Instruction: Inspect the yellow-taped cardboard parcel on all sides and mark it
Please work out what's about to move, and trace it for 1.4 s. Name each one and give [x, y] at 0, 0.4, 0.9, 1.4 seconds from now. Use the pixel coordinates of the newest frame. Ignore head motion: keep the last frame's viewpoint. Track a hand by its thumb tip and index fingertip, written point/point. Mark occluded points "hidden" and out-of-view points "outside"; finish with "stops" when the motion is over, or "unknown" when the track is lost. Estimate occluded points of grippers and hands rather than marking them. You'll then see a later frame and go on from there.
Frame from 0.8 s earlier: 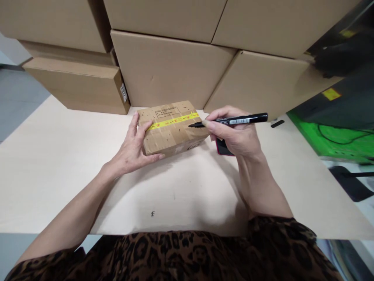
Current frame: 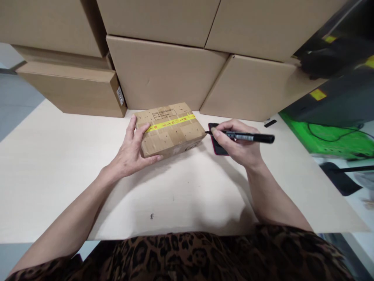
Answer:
black marker pen: [241, 137] [205, 172] [210, 170] [210, 170]
left hand: [161, 161]/[150, 124] [161, 161]/[149, 123] [156, 148]/[149, 120] [154, 142]/[140, 113]
right hand: [212, 133]/[215, 138] [206, 164]/[200, 168] [212, 144]/[226, 132] [210, 145]/[223, 134]

